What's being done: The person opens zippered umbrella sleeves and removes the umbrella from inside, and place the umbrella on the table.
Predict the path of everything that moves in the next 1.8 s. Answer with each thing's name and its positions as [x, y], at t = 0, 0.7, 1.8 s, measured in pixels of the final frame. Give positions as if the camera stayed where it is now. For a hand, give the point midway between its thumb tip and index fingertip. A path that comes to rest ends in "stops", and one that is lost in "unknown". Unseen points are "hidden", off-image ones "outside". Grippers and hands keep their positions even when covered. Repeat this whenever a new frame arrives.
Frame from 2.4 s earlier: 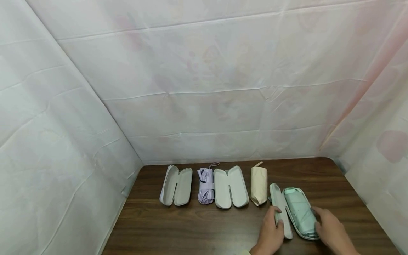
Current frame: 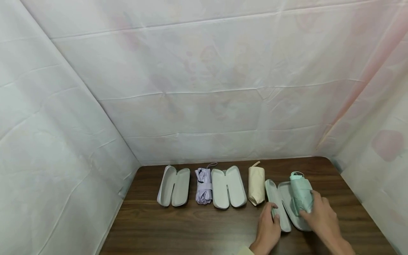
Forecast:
mint green zippered umbrella case: [286, 206] [287, 201] [287, 193]
mint green folded umbrella: [302, 195] [312, 187] [315, 186]
left hand: [280, 213] [280, 208] [279, 198]
right hand: [308, 202] [320, 194] [321, 195]

